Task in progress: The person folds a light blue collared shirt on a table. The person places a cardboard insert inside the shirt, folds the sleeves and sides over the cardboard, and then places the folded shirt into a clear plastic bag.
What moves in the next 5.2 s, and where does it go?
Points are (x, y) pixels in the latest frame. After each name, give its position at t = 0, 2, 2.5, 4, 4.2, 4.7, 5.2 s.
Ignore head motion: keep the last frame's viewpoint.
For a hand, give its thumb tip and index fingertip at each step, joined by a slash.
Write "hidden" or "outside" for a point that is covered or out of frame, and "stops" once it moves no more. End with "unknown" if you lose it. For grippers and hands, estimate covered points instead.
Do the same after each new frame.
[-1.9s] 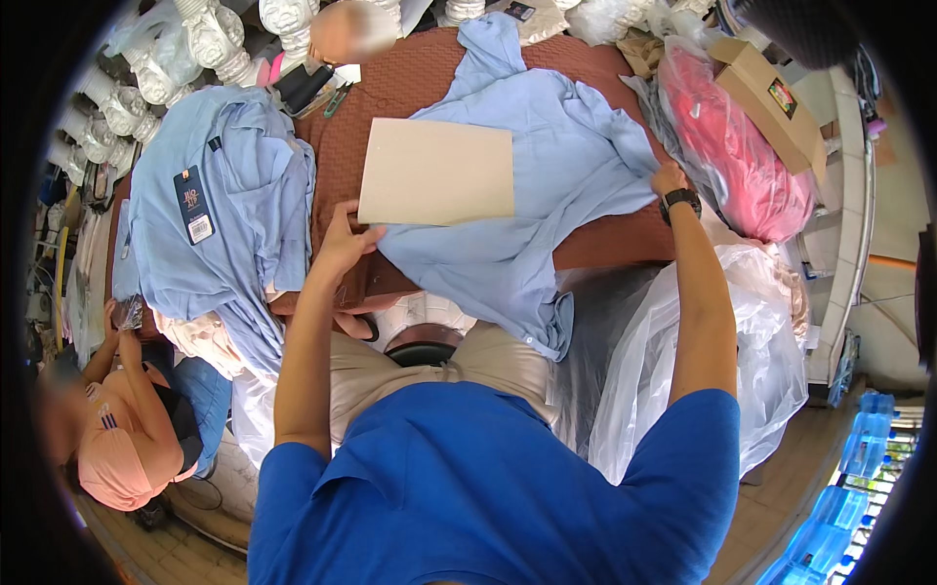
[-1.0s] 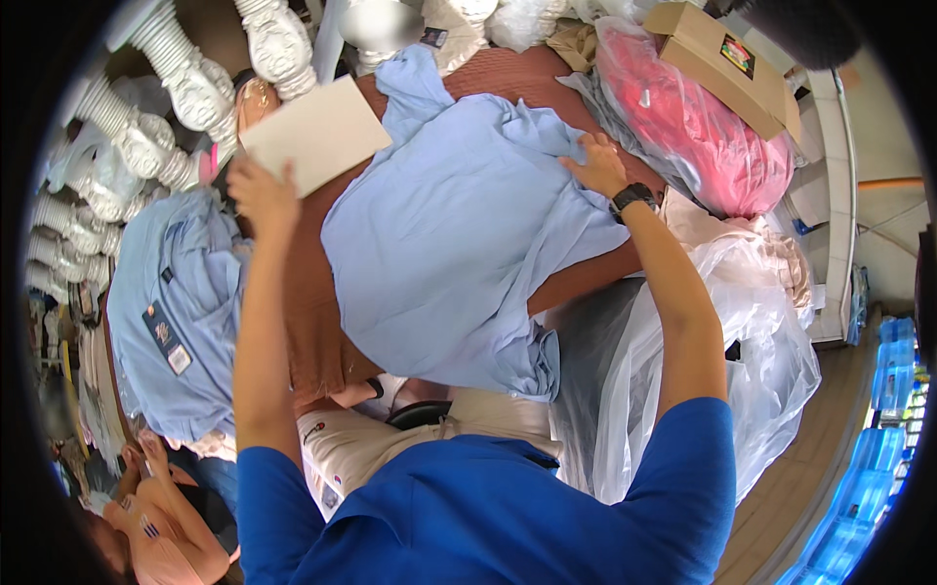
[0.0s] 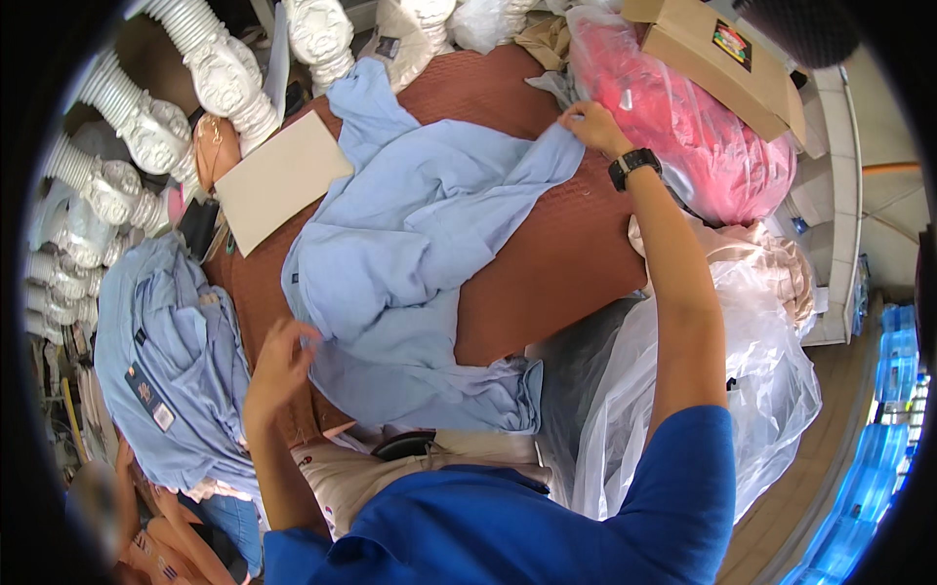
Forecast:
light blue collared shirt: (410, 249) (207, 384) (79, 447) (399, 274) (388, 273) (385, 288) (383, 270)

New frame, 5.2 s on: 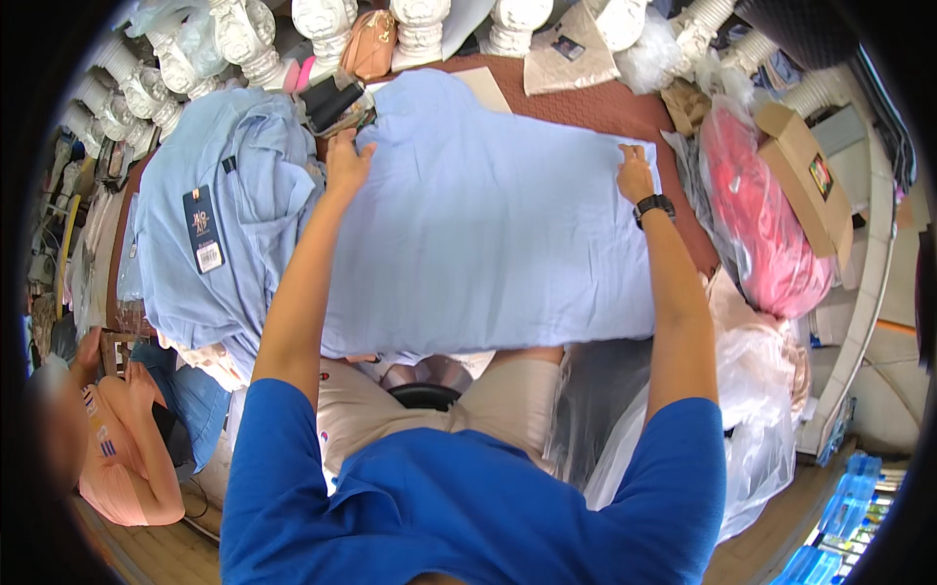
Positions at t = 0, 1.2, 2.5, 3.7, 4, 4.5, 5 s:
light blue collared shirt: (490, 227) (469, 234) (500, 233) (501, 234) (492, 240) stops
cardboard insert sheet: (479, 89) (507, 62) (512, 215) stops
left hand: (369, 144)/(356, 134) (426, 208)/(421, 174) (633, 318)/(649, 314) (671, 323)/(683, 309) (678, 322)/(691, 311) (396, 127)/(383, 117) (411, 123)/(404, 107)
right hand: (621, 166)/(621, 145) (510, 36)/(528, 37) (645, 164)/(654, 162) (645, 144)/(652, 142) (661, 146)/(667, 140) (586, 135)/(586, 120) (602, 132)/(605, 120)

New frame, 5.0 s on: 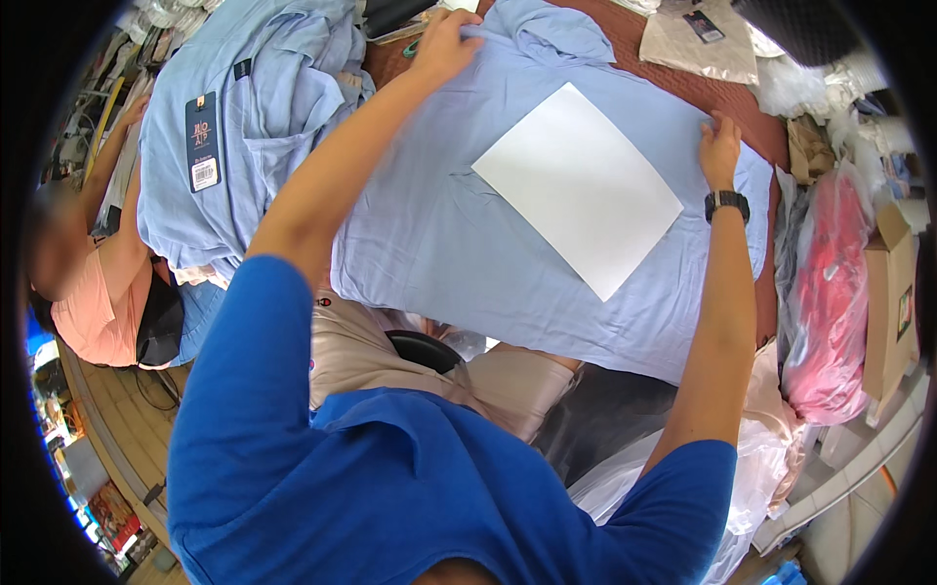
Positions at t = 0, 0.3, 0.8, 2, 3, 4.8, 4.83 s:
light blue collared shirt: (542, 205) (550, 202) (555, 200) (538, 202) (537, 200) (537, 208) (522, 209)
left hand: (480, 45)/(476, 24) (352, 210)/(336, 197) (381, 120)/(381, 104) (420, 52)/(418, 40) (323, 173)/(326, 152) (345, 280)/(334, 275) (340, 275)/(329, 270)
right hand: (709, 125)/(716, 114) (745, 224)/(761, 223) (693, 199)/(710, 187) (654, 138)/(676, 122) (412, 124)/(409, 92) (657, 151)/(683, 107) (655, 141)/(680, 96)

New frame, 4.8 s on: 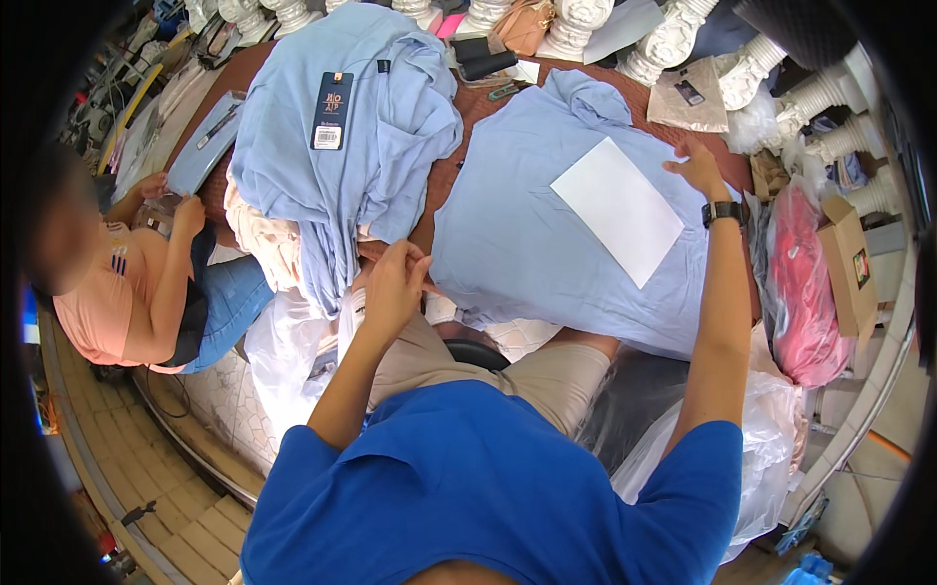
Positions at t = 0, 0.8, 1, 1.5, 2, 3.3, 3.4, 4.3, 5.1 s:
cardboard insert sheet: (619, 209) (628, 202) (630, 140) (512, 199) (512, 198) (516, 199) (516, 199) (520, 200) (535, 209)
left hand: (430, 262)/(418, 257) (442, 283)/(434, 279) (435, 285)/(430, 281) (433, 279)/(434, 276) (428, 201)/(427, 191) (431, 214)/(435, 198) (434, 221)/(434, 199) (435, 227)/(433, 198) (463, 181)/(462, 165)
right hand: (660, 177)/(674, 144) (654, 179)/(667, 165) (654, 111)/(661, 108) (502, 250)/(493, 228) (492, 168)/(510, 133) (504, 142)/(494, 130) (503, 142)/(494, 130) (505, 143)/(495, 126) (531, 118)/(528, 110)

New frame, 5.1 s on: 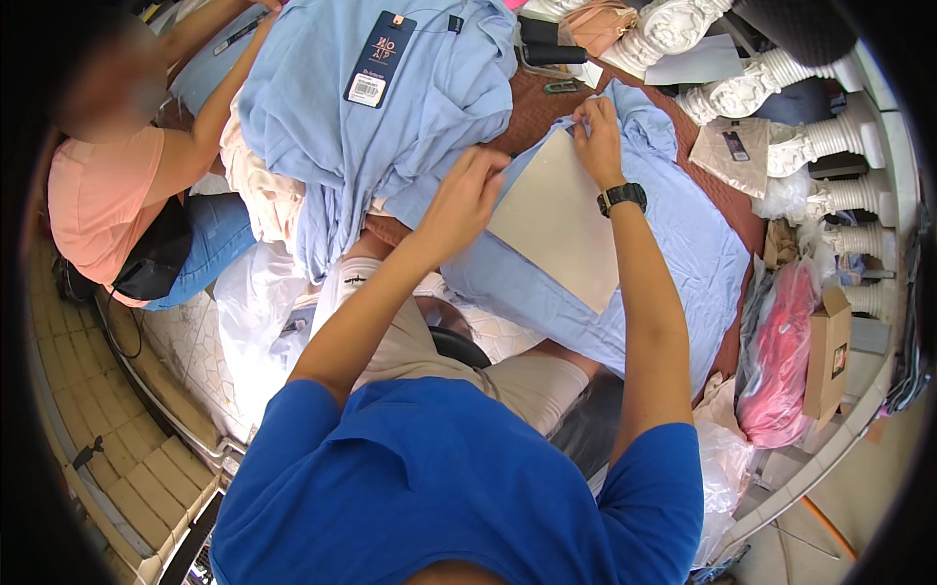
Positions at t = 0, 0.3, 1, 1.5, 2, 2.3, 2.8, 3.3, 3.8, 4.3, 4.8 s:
cardboard insert sheet: (558, 219) (558, 219) (558, 219) (558, 219) (558, 219) (558, 219) (558, 219) (558, 219) (558, 219) (546, 217) (540, 198)
left hand: (501, 176)/(505, 159) (553, 123)/(551, 110) (542, 135)/(551, 120) (529, 121)/(523, 122) (536, 120)/(527, 118) (535, 115)/(529, 113) (521, 113)/(519, 109) (512, 106)/(516, 108) (508, 112)/(524, 111) (498, 102)/(511, 105) (509, 98)/(513, 109)
right hand: (580, 124)/(581, 116) (567, 124)/(570, 116) (569, 135)/(577, 114) (569, 134)/(575, 114) (588, 111)/(577, 93) (578, 99)/(577, 89) (567, 101)/(567, 88) (583, 108)/(584, 87) (559, 123)/(571, 104) (550, 154)/(556, 144) (525, 132)/(526, 119)

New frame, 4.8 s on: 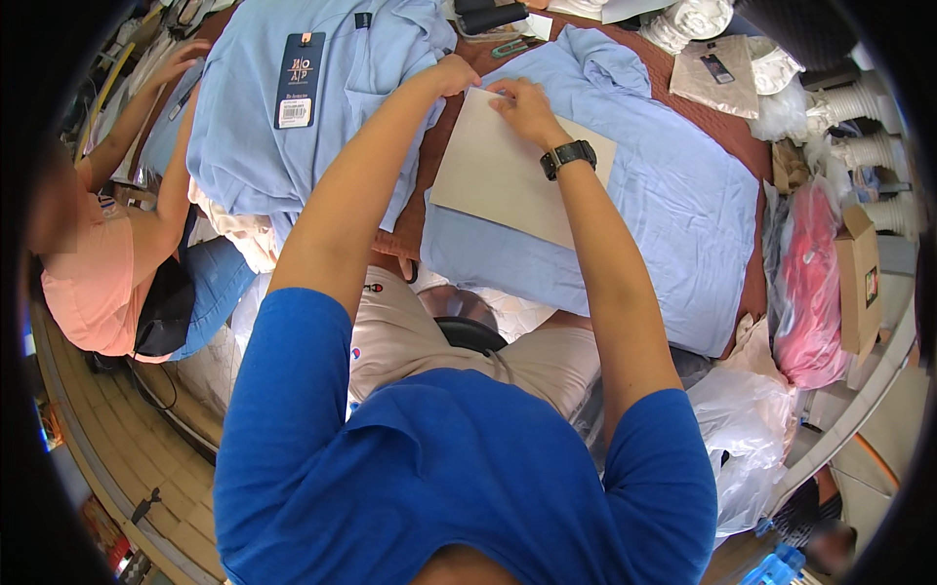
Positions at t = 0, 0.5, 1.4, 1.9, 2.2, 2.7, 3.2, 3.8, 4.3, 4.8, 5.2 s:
left hand: (469, 74)/(478, 83) (478, 88)/(483, 84) (469, 80)/(483, 82) (466, 81)/(487, 82) (464, 83)/(486, 81) (464, 84)/(487, 82) (463, 84)/(485, 81) (470, 79)/(485, 80) (485, 89)/(479, 84) (481, 85)/(478, 82) (471, 100)/(483, 78)
right hand: (491, 103)/(489, 90) (496, 106)/(491, 93) (463, 177)/(472, 130) unknown

